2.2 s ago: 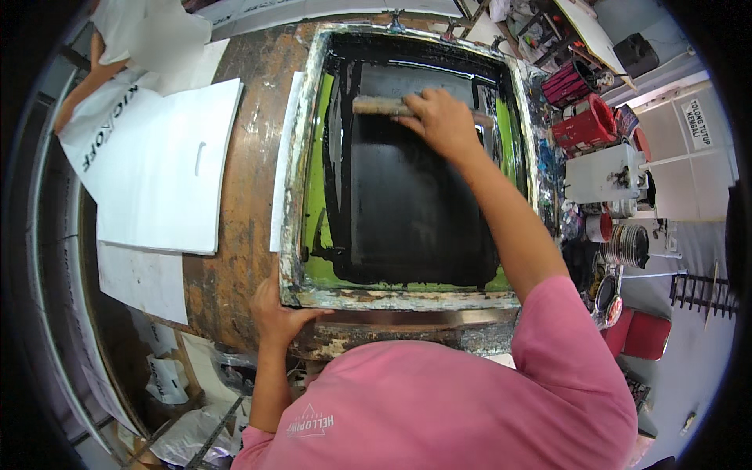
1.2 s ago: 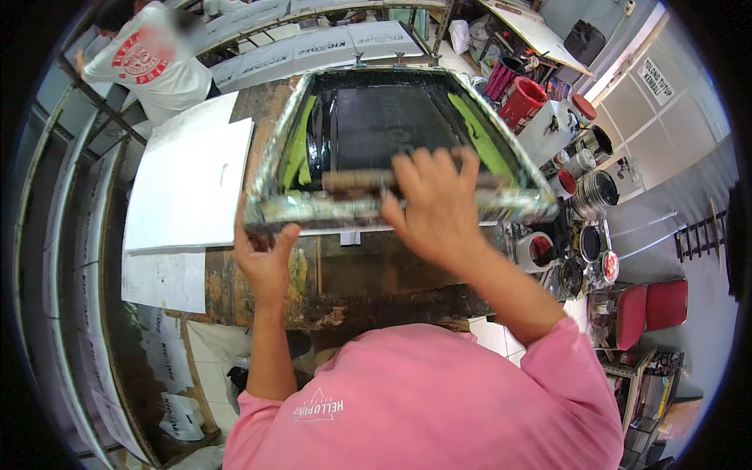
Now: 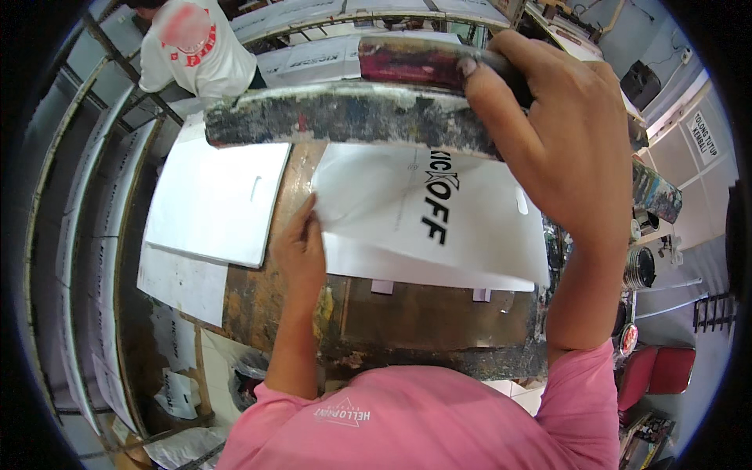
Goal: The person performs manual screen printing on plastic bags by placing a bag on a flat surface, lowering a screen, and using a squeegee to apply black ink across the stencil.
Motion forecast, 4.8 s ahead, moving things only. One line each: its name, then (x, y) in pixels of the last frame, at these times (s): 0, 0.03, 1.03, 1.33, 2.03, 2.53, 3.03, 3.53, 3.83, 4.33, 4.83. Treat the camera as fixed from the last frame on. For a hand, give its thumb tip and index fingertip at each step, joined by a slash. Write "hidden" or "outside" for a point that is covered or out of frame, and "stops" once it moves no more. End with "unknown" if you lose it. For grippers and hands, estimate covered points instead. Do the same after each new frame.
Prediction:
wooden squeegee: (470, 66) (469, 65) (461, 273) (438, 305) (439, 142) (455, 289) (503, 214) (513, 182) (520, 170) (514, 171) (512, 149)
hinged screen printing frame: (423, 115) (421, 115) (439, 201) (437, 204) (432, 208) (437, 205) (478, 210) (460, 203) (462, 193) (464, 192) (485, 187)
white plastic bag: (425, 206) (418, 210) (221, 203) (221, 203) (221, 203) (221, 203) hidden hidden hidden hidden hidden
left hand: (309, 216)/(309, 193) (299, 218)/(298, 195) (351, 302)/(313, 247) (354, 321)/(318, 278) (355, 328)/(314, 282) (353, 315)/(312, 273) (327, 275)/(255, 235) (459, 386)/(463, 372) (443, 383)/(452, 377) (384, 382)/(386, 371) (344, 392)/(339, 389)
right hand: (473, 60)/(496, 48) (472, 67)/(494, 44) (441, 292)/(447, 255) (415, 324)/(422, 296) (417, 149)/(429, 139) (429, 299)/(444, 283) (458, 216)/(486, 197) (474, 175)/(504, 154) (486, 169)/(514, 152) (481, 165)/(509, 147) (458, 145)/(487, 130)

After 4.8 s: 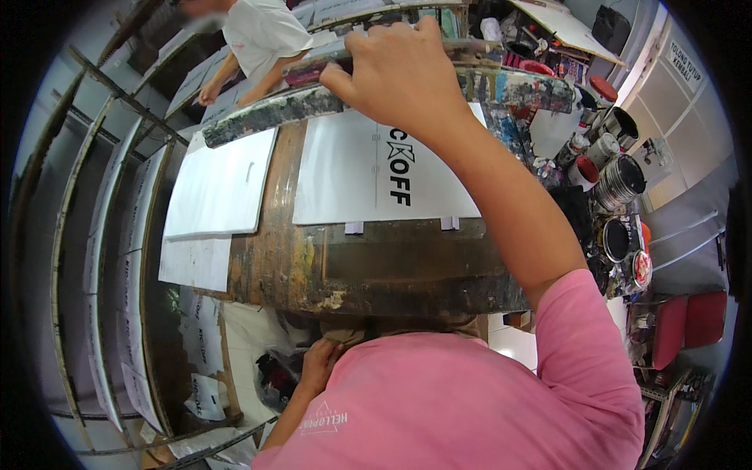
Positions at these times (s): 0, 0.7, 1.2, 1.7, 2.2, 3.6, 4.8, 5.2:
wooden squeegee: (385, 61) (380, 59) (353, 17) (352, 24) (381, 20) (406, 124) (406, 216) (387, 183)
hinged screen printing frame: (376, 94) (348, 93) (319, 63) (320, 70) (325, 76) (396, 158) (398, 157) (375, 136)
white plastic bag: (385, 170) (385, 170) (364, 139) (362, 160) (303, 184) (205, 107) stops
white plastic bag: hidden hidden (305, 168) (305, 168) (305, 168) (305, 168) (305, 168) (341, 176)
left hand: (342, 351)/(337, 348) (349, 228)/(319, 204) (320, 171)/(311, 163) (285, 192)/(271, 185) (232, 168)/(224, 157) (337, 270)/(307, 231) (336, 264)/(307, 230) (302, 222)/(266, 197)
right hand: (333, 68)/(367, 58) (339, 65)/(372, 51) (348, 21)/(370, 5) (351, 27)/(370, 9) (372, 21)/(392, 4) (400, 132)/(389, 116) (386, 230)/(399, 214) (366, 199)/(379, 173)

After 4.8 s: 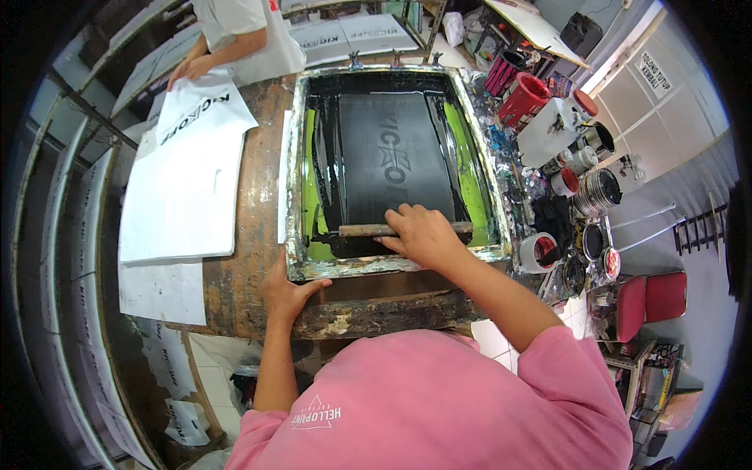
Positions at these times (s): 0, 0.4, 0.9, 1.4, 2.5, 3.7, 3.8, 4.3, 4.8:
wooden squeegee: (405, 229) (412, 207) (399, 58) (390, 27) (406, 252) (418, 239) (419, 220) hidden hidden
hinged screen printing frame: (390, 164) (392, 150) (366, 111) (356, 81) (384, 159) (383, 162) (385, 154) (348, 82) (347, 59)
white plastic bag: (283, 176) (327, 185) (385, 198) (365, 193) (206, 119) (206, 119) (206, 119) (206, 119) hidden
white plastic bag: hidden hidden hidden (308, 231) (308, 231) hidden hidden (383, 177) (380, 158)
left hand: (329, 283)/(291, 247) (303, 248)/(249, 217) (358, 254)/(307, 223) (265, 199)/(251, 182) (335, 289)/(289, 248) (322, 268)/(282, 236) (311, 256)/(263, 224) (355, 264)/(308, 228) (332, 183)/(310, 163)
right hand: (385, 245)/(397, 228) (387, 224)/(403, 196) (381, 53)/(413, 51) (377, 19)/(407, 14) (397, 276)/(395, 249) (403, 251)/(410, 225) (402, 238)/(412, 207) (389, 22)/(427, 31) (390, 7)/(433, 21)

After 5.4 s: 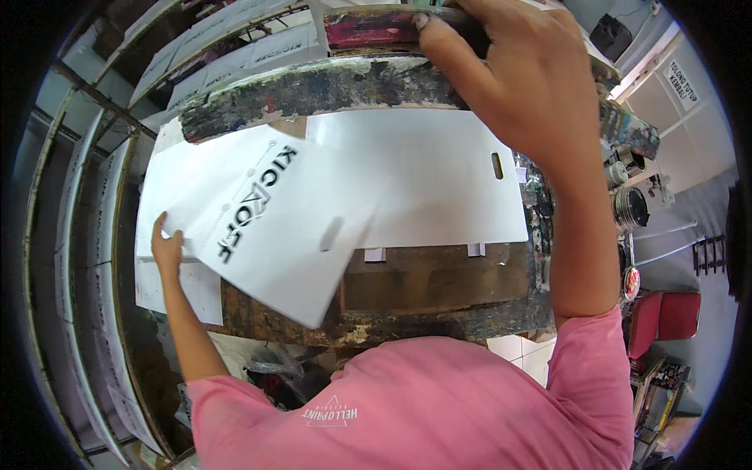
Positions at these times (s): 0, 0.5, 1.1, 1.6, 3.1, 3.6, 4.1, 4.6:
wooden squeegee: (452, 29) (439, 226) (405, 97) (426, 238) (422, 7) (435, 11) (437, 29) (430, 249)
hinged screen printing frame: (405, 85) (421, 162) (414, 174) (419, 169) (363, 62) (354, 72) (363, 82) (413, 166)
white plastic bag: (276, 217) (228, 203) (228, 203) (228, 203) (228, 203) (228, 203) hidden hidden
white plastic bag: (435, 182) (435, 182) (435, 182) (435, 182) (401, 154) (263, 169) (219, 187) (219, 187)
left hand: (175, 234)/(162, 212) (344, 285)/(302, 237) (351, 306)/(306, 264) (344, 296)/(310, 261) (354, 179)/(337, 153) (192, 202)/(176, 179) (224, 171)/(192, 147) (352, 288)/(313, 247)
right hand: (428, 24)/(483, 45) (444, 237)/(431, 213) (385, 104)/(392, 92) (410, 256)/(410, 228) (423, 8)/outside (449, 17)/outside (445, 38)/(462, 5) (425, 268)/(426, 243)

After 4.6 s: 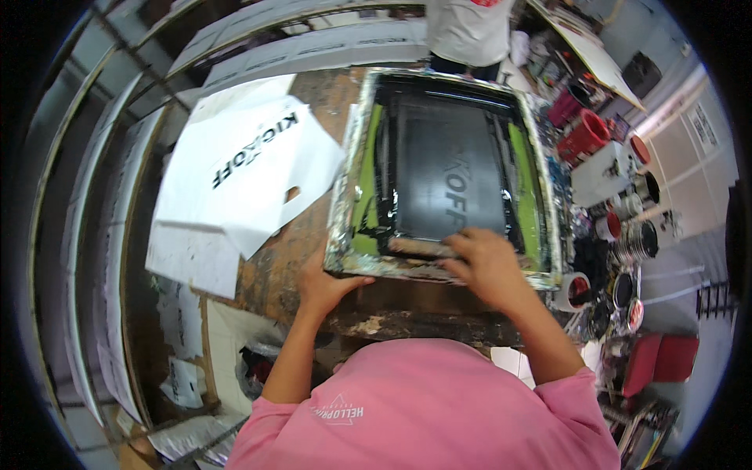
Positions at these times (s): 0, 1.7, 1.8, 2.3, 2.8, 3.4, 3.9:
wooden squeegee: (452, 250) (508, 106) (505, 99) (498, 33) (504, 39) (502, 58) (467, 227)
hinged screen printing frame: (447, 170) (464, 141) (462, 135) (446, 79) (439, 84) (436, 90) (450, 167)
white plastic bag: (349, 129) (438, 206) (437, 204) (436, 198) (414, 184) (261, 154) (268, 146)
left hand: (372, 279)/(339, 235) (394, 249)/(350, 208) (398, 254)/(352, 213) (409, 255)/(366, 218) (315, 177)/(306, 152) (202, 161)/(184, 137) (370, 275)/(336, 227)
right hand: (445, 268)/(450, 245) (490, 109)/(514, 107) (492, 103)/(516, 102) (510, 46)/(527, 42) (520, 46)/(523, 30) (513, 65)/(528, 58) (472, 235)/(462, 208)

